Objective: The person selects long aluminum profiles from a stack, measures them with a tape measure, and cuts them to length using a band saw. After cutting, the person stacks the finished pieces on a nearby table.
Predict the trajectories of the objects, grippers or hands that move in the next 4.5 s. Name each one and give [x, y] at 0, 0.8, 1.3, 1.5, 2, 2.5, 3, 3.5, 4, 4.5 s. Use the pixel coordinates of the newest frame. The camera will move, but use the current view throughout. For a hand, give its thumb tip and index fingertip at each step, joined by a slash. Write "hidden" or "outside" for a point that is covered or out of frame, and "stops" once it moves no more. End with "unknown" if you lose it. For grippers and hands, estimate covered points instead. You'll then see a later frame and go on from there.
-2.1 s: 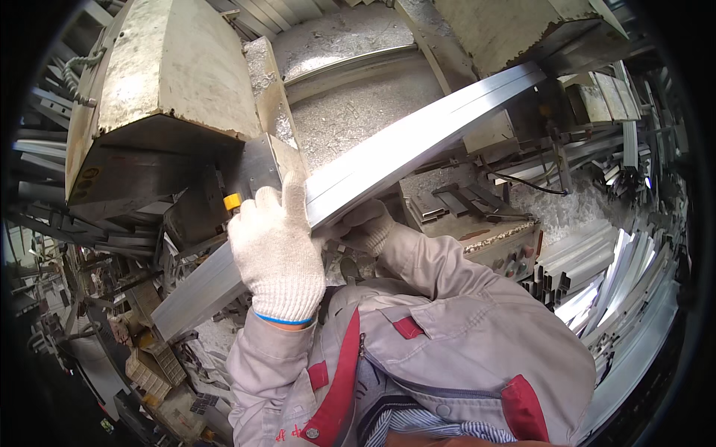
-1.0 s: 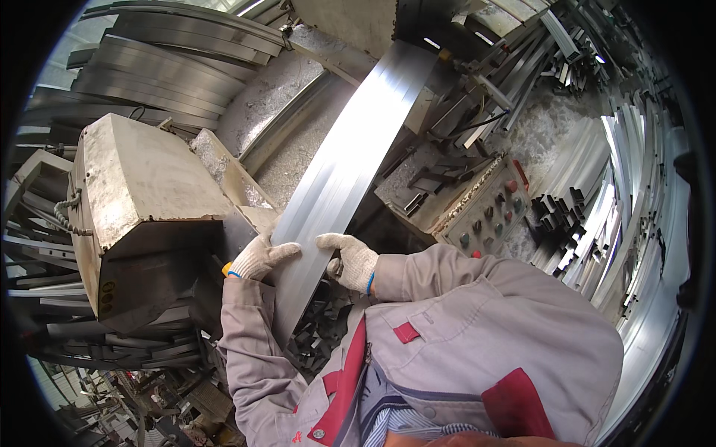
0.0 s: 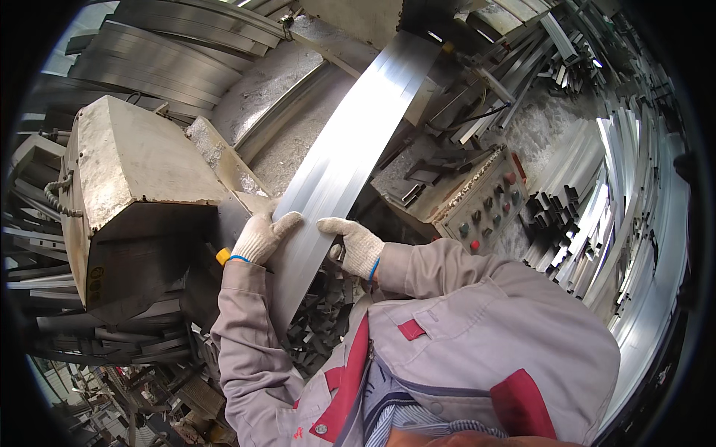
bundle of silver aluminum profiles: [336, 170] [315, 206] [319, 192] [315, 194] [315, 192] [320, 185] [320, 216] [345, 371] outside [293, 441]
black marker pen: [338, 241] [366, 222] [374, 141] [285, 130] [321, 143] hidden hidden hidden hidden hidden
left hand: [299, 218]/[288, 205] [327, 258]/[290, 207] [338, 236]/[294, 189] [338, 227]/[293, 182] [339, 228]/[294, 178] [334, 237]/[292, 187] [347, 281]/[296, 234] [394, 401]/[328, 407] outside outside
right hand: [320, 221]/[318, 224] [348, 199]/[347, 200] [347, 155]/[338, 134] [291, 139]/[280, 125] [315, 162]/[304, 151] [373, 243]/[363, 240] [354, 281]/[347, 281] [343, 376]/[337, 373] [334, 438]/[332, 434] [334, 443]/[337, 439]

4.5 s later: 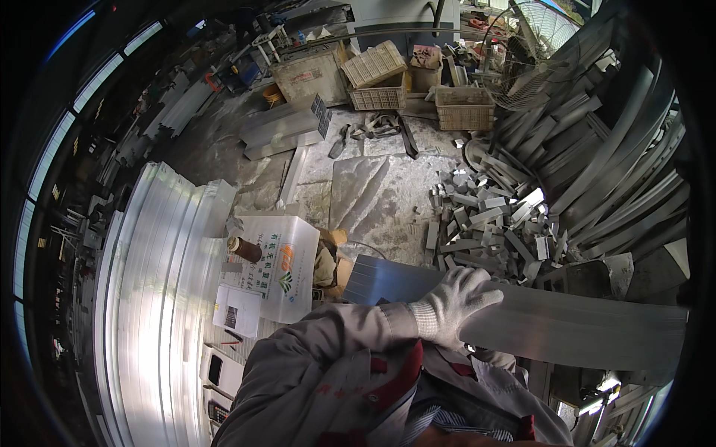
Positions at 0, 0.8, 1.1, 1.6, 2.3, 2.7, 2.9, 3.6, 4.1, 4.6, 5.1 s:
bundle of silver aluminum profiles: [524, 322] [390, 53] [330, 75] [304, 86] [269, 90] [262, 98] [265, 108] [271, 127] [278, 133] [285, 137] [284, 138]
black marker pen: hidden hidden hidden hidden hidden [272, 89] [271, 104] [274, 121] [284, 123] hidden hidden
left hand: [461, 346]/[501, 289] [420, 126]/[380, 82] [381, 106]/[380, 95] [338, 89]/[341, 87] [291, 87]/[297, 85] [268, 97]/[273, 105] [267, 109]/[270, 118] [271, 126]/[270, 138] [280, 133]/[281, 142] [284, 139]/[287, 152] [290, 138]/[294, 149]
right hand: [441, 311]/[433, 308] [412, 97]/[408, 102] [359, 79]/[359, 86] [334, 80]/[333, 84] [295, 80]/[294, 86] [272, 88]/[274, 93] [271, 102]/[273, 107] [274, 121]/[274, 122] [284, 124]/[286, 124] [308, 116]/[309, 118] [312, 120]/[311, 120]

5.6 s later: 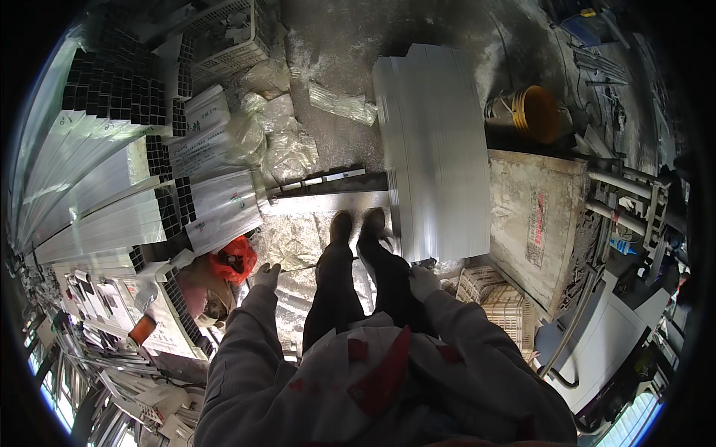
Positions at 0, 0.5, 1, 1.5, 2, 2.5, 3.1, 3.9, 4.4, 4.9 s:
black marker pen: hidden [431, 264] [447, 283] [424, 281] [332, 318] [246, 341] [181, 353] [161, 349] [122, 320] [110, 298]
left hand: [279, 264]/[268, 264] [291, 280]/[290, 272] [298, 359]/[296, 353] [309, 360]/[298, 350] [299, 392]/[299, 388] [300, 400]/[302, 395] [235, 412]/[238, 408] [176, 397]/[176, 396] [166, 387]/[167, 385] [109, 349]/[105, 343]
right hand: [409, 276]/[412, 273] [426, 274]/[426, 270] [440, 288]/[436, 278] [422, 288]/[420, 278] [331, 323]/[334, 317] [233, 352]/[233, 340] [176, 357]/[179, 347] [158, 351]/[161, 345] [122, 326]/[125, 319] [110, 302]/[111, 294]

